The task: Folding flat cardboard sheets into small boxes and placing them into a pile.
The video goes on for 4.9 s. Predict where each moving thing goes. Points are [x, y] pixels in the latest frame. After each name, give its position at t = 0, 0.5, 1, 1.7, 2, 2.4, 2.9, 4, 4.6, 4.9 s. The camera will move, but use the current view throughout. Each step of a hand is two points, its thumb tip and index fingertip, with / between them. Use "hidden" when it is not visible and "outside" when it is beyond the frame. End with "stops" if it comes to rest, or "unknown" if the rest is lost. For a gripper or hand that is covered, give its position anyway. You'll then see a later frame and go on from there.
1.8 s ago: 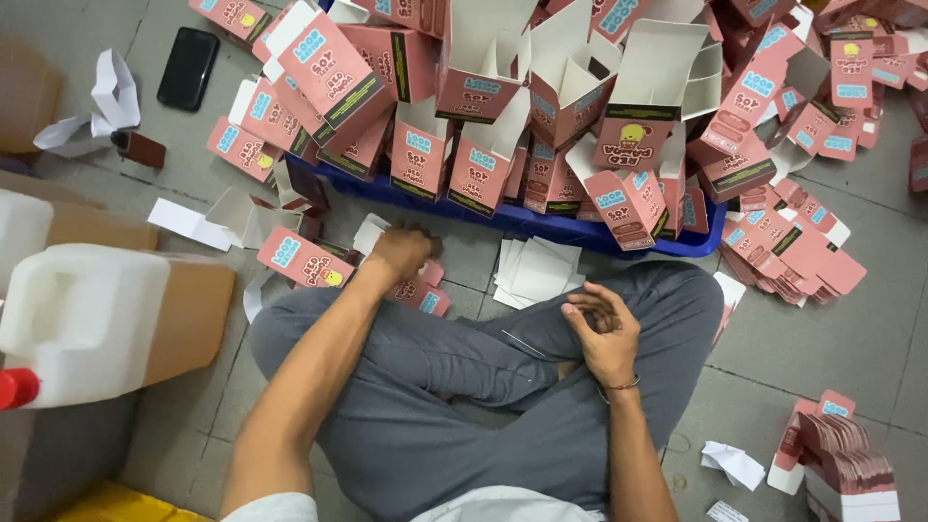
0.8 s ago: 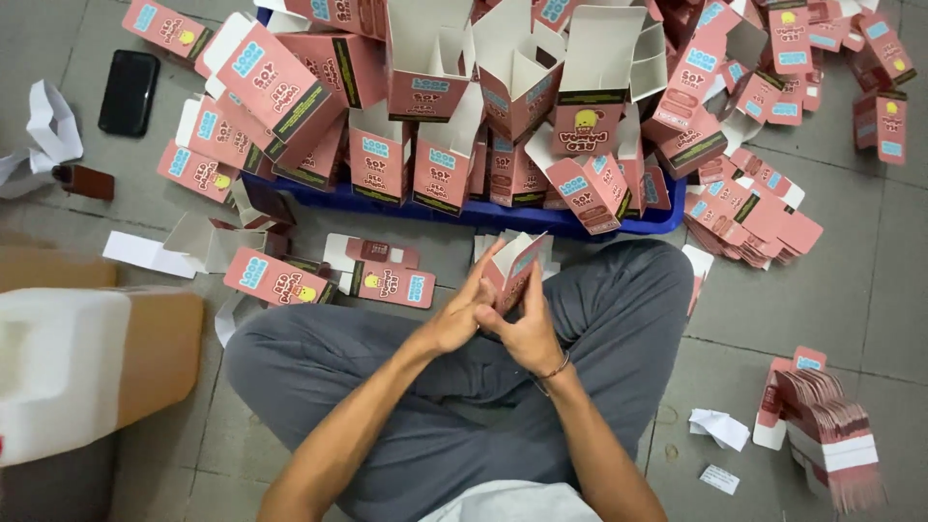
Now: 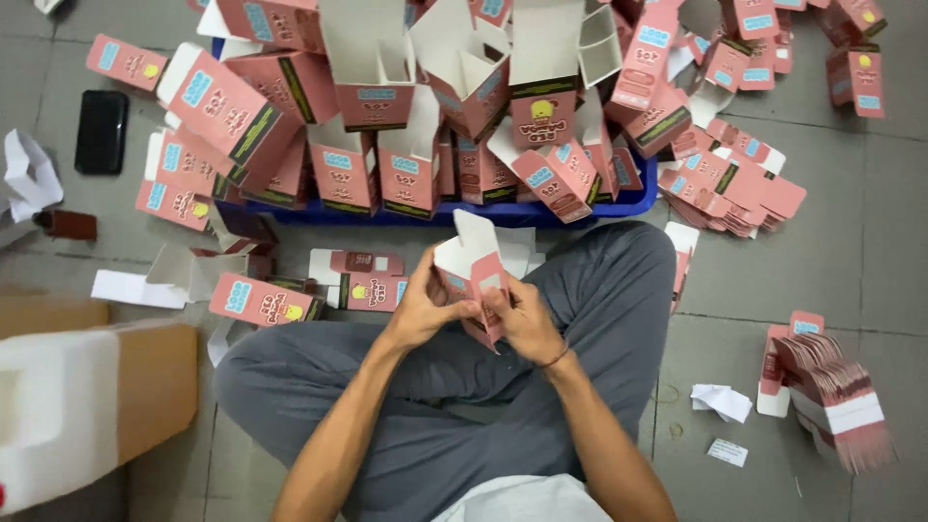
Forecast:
pink cardboard box: [476, 283] [464, 275] [478, 290] [480, 304] [480, 319] [473, 322] [473, 327] [480, 329] [493, 339] [508, 342]
left hand: [484, 314]/[460, 244] [476, 284]/[438, 227] [475, 306]/[467, 258] [468, 296]/[441, 230] [460, 294]/[455, 286] [467, 289]/[468, 275] [468, 292]/[473, 279] [474, 300]/[482, 289] [489, 312]/[496, 287] [486, 394]/[516, 301]
right hand: [483, 287]/[489, 311] [470, 301]/[503, 241] [482, 313]/[495, 269] [484, 312]/[496, 272] [481, 314]/[505, 268] [476, 322]/[498, 261] [471, 318]/[480, 276] [475, 317]/[480, 287] [491, 312]/[497, 286] [507, 302]/[507, 274]

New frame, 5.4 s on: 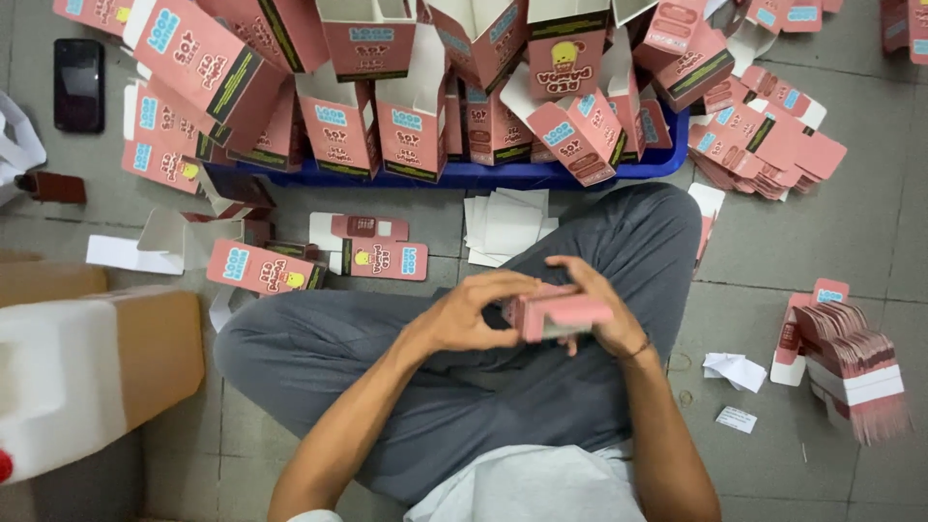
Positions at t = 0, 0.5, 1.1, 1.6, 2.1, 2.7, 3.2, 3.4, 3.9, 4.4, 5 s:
pink cardboard box: [557, 313] [553, 296] [635, 281] [639, 277] [651, 273] [641, 286] stops
white cardboard insert: hidden hidden [511, 224] [511, 224] [486, 219] [488, 242] [507, 246] stops
left hand: [525, 339]/[540, 292] [537, 324]/[535, 287] [483, 250]/[498, 212] [487, 237]/[493, 221] [455, 227]/[465, 212] [472, 242]/[470, 221] [486, 252]/[479, 213] [489, 245]/[480, 222] [503, 251]/[499, 236] [508, 260]/[509, 228] [501, 263]/[505, 229]
right hand: [573, 270]/[544, 259] [555, 318]/[570, 270] [652, 289]/[667, 243] [654, 282]/[674, 242] [661, 279]/[696, 241] [535, 284]/[560, 239] [511, 259]/[527, 243] [510, 254]/[526, 242] [516, 250]/[529, 238] [530, 248]/[521, 227] [541, 250]/[544, 216]

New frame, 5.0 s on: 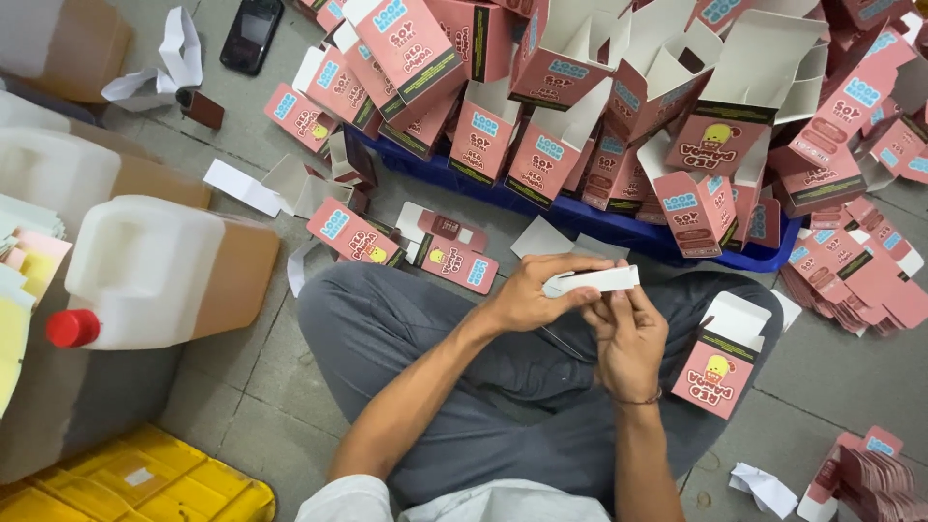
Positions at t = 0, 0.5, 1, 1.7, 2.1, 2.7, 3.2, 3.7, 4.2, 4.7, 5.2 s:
pink cardboard box: [719, 360] [719, 360] [643, 335] [574, 324] [571, 326] [581, 311] [599, 300] [592, 294] [502, 212] outside [452, 212]
white cardboard insert: [593, 281] [562, 234] [550, 251] [539, 292] [545, 302] [568, 289] [587, 277] [595, 293] [500, 192] hidden hidden
left hand: [594, 294]/[608, 265] [544, 235]/[547, 213] [555, 290]/[553, 232] [534, 319]/[547, 267] [543, 325]/[554, 273] [587, 363]/[606, 287] [596, 347]/[594, 303] [572, 337]/[566, 245] [480, 264]/[460, 197] outside [382, 147]/[356, 149]
right hand: [617, 298]/[627, 268] [717, 368]/[783, 358] [619, 349]/[678, 322] [542, 343]/[613, 293] [542, 340]/[607, 296] [549, 340]/[626, 295] [552, 318]/[655, 282] [560, 331]/[662, 280] [596, 335]/[657, 292] [603, 329]/[655, 291] [608, 318]/[659, 286]

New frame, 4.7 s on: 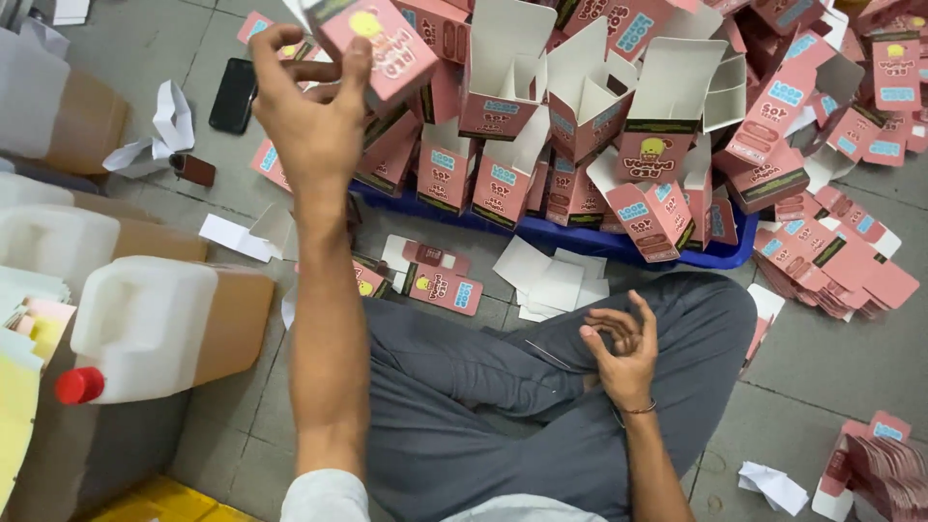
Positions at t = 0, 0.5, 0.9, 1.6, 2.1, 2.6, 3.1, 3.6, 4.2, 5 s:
pink cardboard box: [371, 46] [408, 240] [414, 252] [423, 270] hidden hidden hidden hidden hidden hidden
pink cardboard box: [434, 278] [434, 278] [434, 278] [434, 278] [434, 278] [434, 278] [434, 278] [440, 268] [489, 262] [519, 285]
left hand: [360, 46]/[302, 31] [329, 190]/[307, 195] [454, 297]/[455, 265] [424, 301]/[408, 210] outside outside/[298, 12] [360, 234]/[345, 219] [449, 264]/[461, 242] [492, 296]/[494, 244] [505, 296]/[499, 237]
right hand: [585, 335]/[630, 292] [589, 323]/[634, 287] [590, 319]/[631, 282] [591, 315]/[627, 278] [595, 310]/[624, 277] [602, 304]/[626, 276] [600, 297]/[614, 284] [597, 302]/[610, 292] [577, 310]/[592, 294] [527, 318]/[567, 270]

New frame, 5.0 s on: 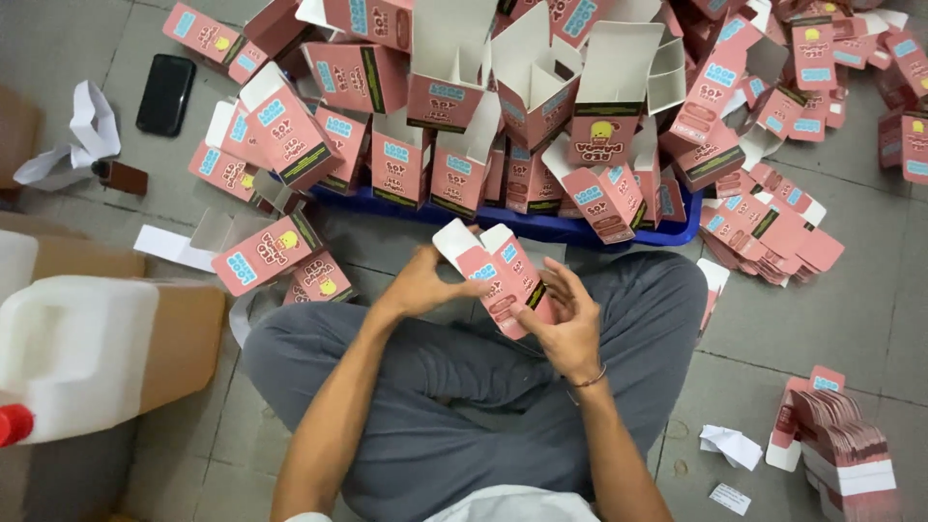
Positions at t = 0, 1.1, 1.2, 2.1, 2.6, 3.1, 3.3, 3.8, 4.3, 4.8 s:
pink cardboard box: [500, 280] [492, 301] [490, 296] [492, 280] [516, 313] [512, 335] [512, 336] [500, 340] [505, 342] [515, 348]
left hand: [487, 292]/[476, 233] [517, 331]/[498, 261] [516, 339]/[497, 263] [517, 305]/[478, 252] [513, 321]/[518, 277] [502, 311]/[503, 293] [500, 306]/[498, 275] [506, 306]/[501, 292] [497, 298]/[506, 292] [516, 316]/[524, 302]
right hand: [509, 312]/[545, 261] [520, 349]/[541, 268] [498, 363]/[537, 267] [478, 317]/[507, 282] [540, 309]/[543, 277] [540, 318]/[530, 289] [540, 315]/[555, 292] [523, 317]/[533, 280] [521, 315]/[527, 284] [538, 314]/[534, 304]

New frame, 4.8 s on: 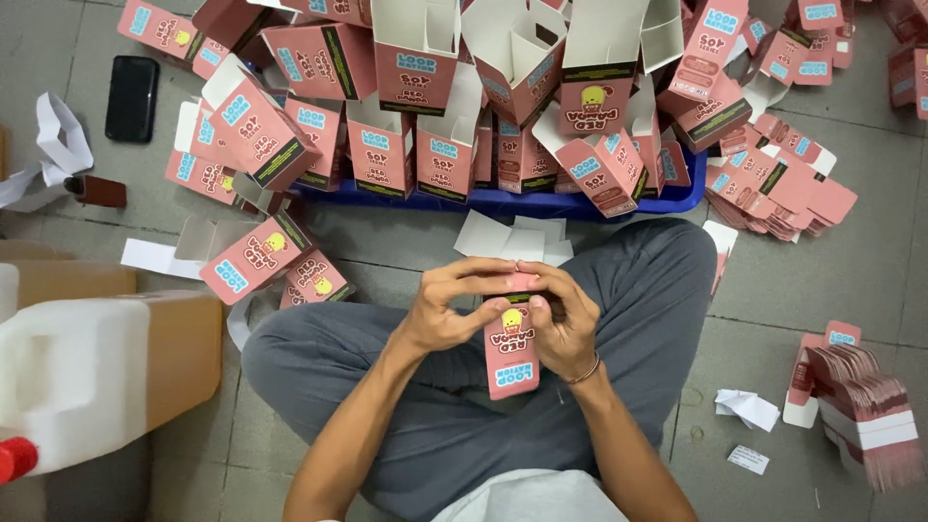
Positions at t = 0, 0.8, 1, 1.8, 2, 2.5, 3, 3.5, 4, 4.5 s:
pink cardboard box: [510, 334] [540, 293] [566, 310] [598, 307] [591, 304] [532, 300] [518, 290] [530, 285] [527, 286] [543, 279]
white cardboard insert: [483, 235] [483, 235] [483, 235] [491, 243] [496, 240] [510, 277] [537, 273] [552, 278] [551, 284] [571, 280]
left hand: [509, 301]/[516, 286] [520, 324]/[515, 276] [542, 344]/[534, 308] [499, 246]/[469, 241] [498, 256]/[480, 228] [504, 310]/[496, 236] [534, 316]/[528, 258] [546, 320]/[541, 257] [555, 337]/[558, 276] [560, 342]/[560, 286]
right hand: [532, 297]/[528, 286] [596, 304]/[554, 267] [581, 357]/[578, 299] [592, 328]/[609, 295] [580, 326]/[600, 292] [525, 327]/[547, 291] [509, 325]/[530, 292] [519, 312]/[538, 285] [522, 325]/[540, 285] [526, 313]/[554, 277]

